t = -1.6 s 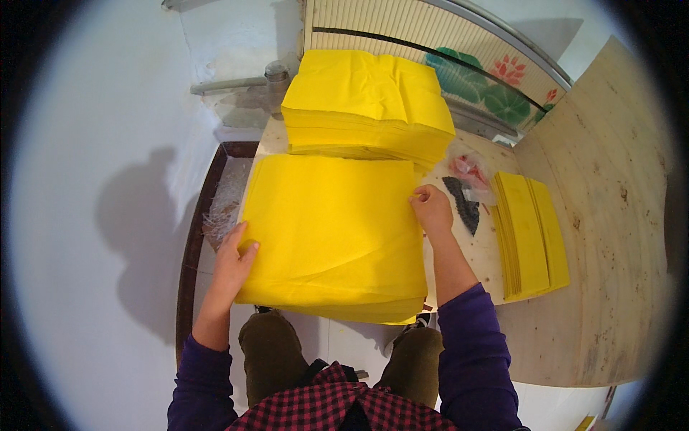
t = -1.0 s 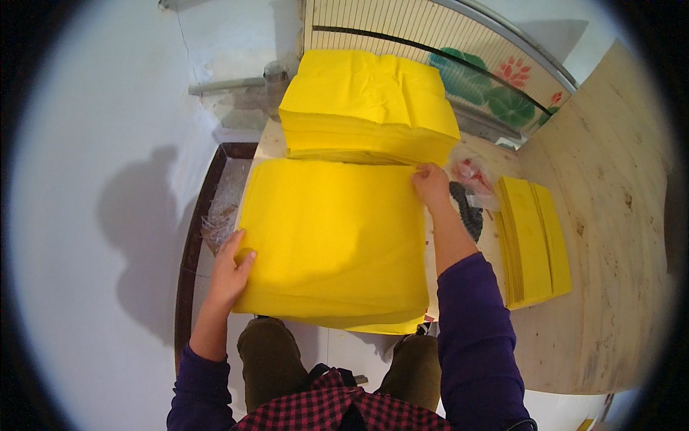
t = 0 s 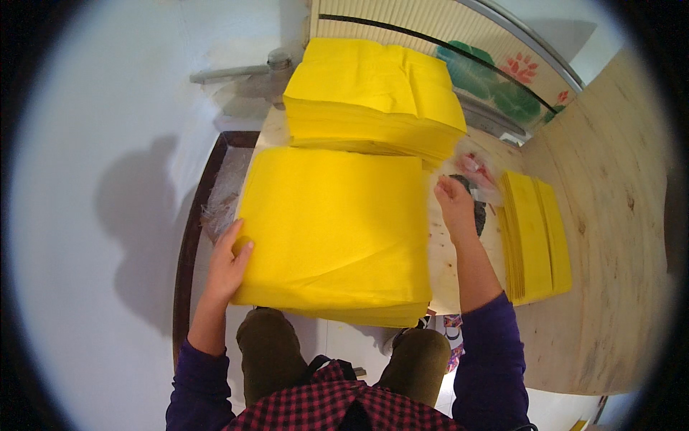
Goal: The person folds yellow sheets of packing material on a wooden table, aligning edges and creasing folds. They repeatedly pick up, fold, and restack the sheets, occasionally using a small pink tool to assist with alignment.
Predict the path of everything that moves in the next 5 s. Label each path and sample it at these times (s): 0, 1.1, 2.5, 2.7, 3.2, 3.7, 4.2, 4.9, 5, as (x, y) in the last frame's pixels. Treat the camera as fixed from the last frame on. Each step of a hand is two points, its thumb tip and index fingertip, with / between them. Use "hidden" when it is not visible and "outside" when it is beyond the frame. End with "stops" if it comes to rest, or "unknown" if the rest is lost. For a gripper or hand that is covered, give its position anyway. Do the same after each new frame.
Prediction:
right hand: (434, 187)/(439, 179) (419, 198)/(425, 190) (444, 237)/(446, 225) (446, 297)/(450, 284) (429, 331)/(439, 314) (413, 344)/(423, 329) (416, 319)/(425, 302) (411, 271)/(434, 248) (409, 275)/(433, 252)

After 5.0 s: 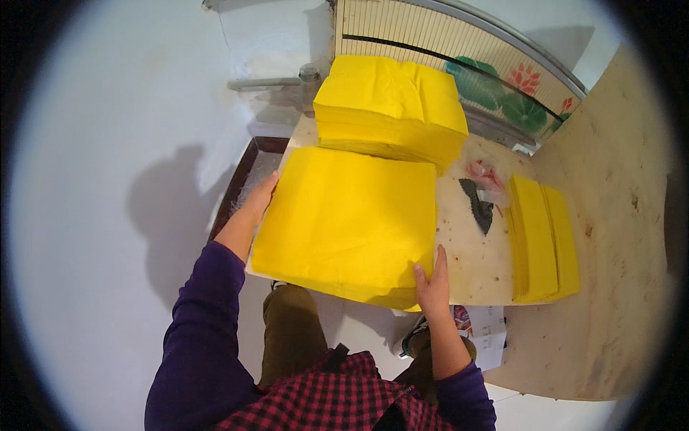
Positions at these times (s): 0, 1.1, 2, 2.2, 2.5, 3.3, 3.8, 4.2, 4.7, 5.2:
left hand: (276, 170)/(284, 176) (291, 178)/(294, 175) (250, 255)/(250, 243) (262, 269)/(256, 259) (261, 267)/(262, 263) (273, 269)/(278, 268) (274, 268)/(281, 267) (290, 279)/(300, 278) (303, 277)/(319, 281) (321, 278)/(339, 282)
right hand: (418, 265)/(441, 245) (417, 274)/(439, 257) (413, 302)/(407, 299) (411, 297)/(404, 299) (411, 297)/(404, 298) (422, 295)/(412, 292) (426, 297)/(418, 290) (418, 297)/(418, 286) (430, 295)/(422, 283) (418, 293)/(417, 283)

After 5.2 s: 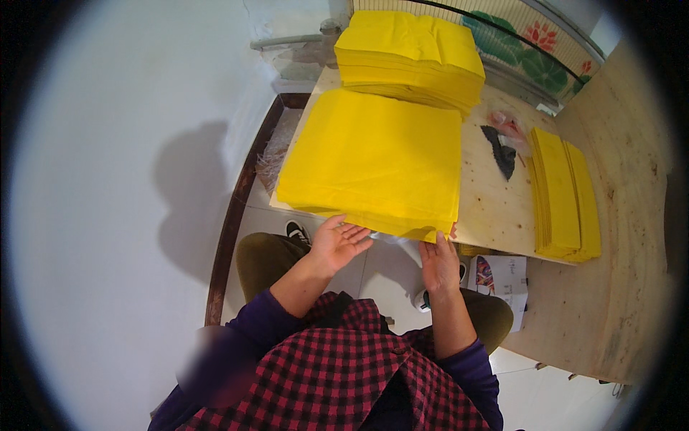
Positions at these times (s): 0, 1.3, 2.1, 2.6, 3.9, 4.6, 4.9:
left hand: (343, 212)/(362, 220) (280, 197)/(306, 195) (287, 190)/(296, 187) (293, 203)/(295, 190) (288, 211)/(285, 205) (243, 226)/(238, 208) (251, 239)/(246, 221)
right hand: (440, 232)/(440, 224) (441, 227)/(444, 219) (440, 236)/(445, 229) (443, 233)/(445, 230) (432, 244)/(436, 242) (497, 206)/(513, 201) (494, 168)/(522, 156)

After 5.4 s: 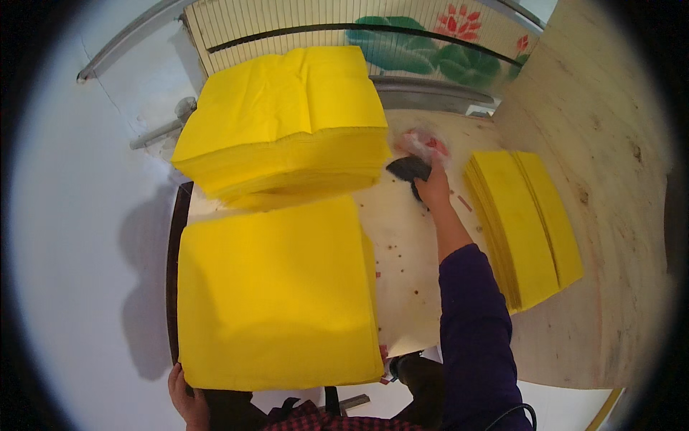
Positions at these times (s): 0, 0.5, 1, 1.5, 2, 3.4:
dark gray cloth scrap: (411, 172) (401, 160) (409, 170) (409, 170) (409, 170) (493, 342)
clear plastic bag of pink strips: (423, 147) (405, 124) stops
right hand: (417, 179)/(433, 152) (400, 170)/(411, 142) (454, 202)/(455, 198) (455, 193)/(455, 190) (442, 121)/(441, 117) (517, 322)/(512, 313)

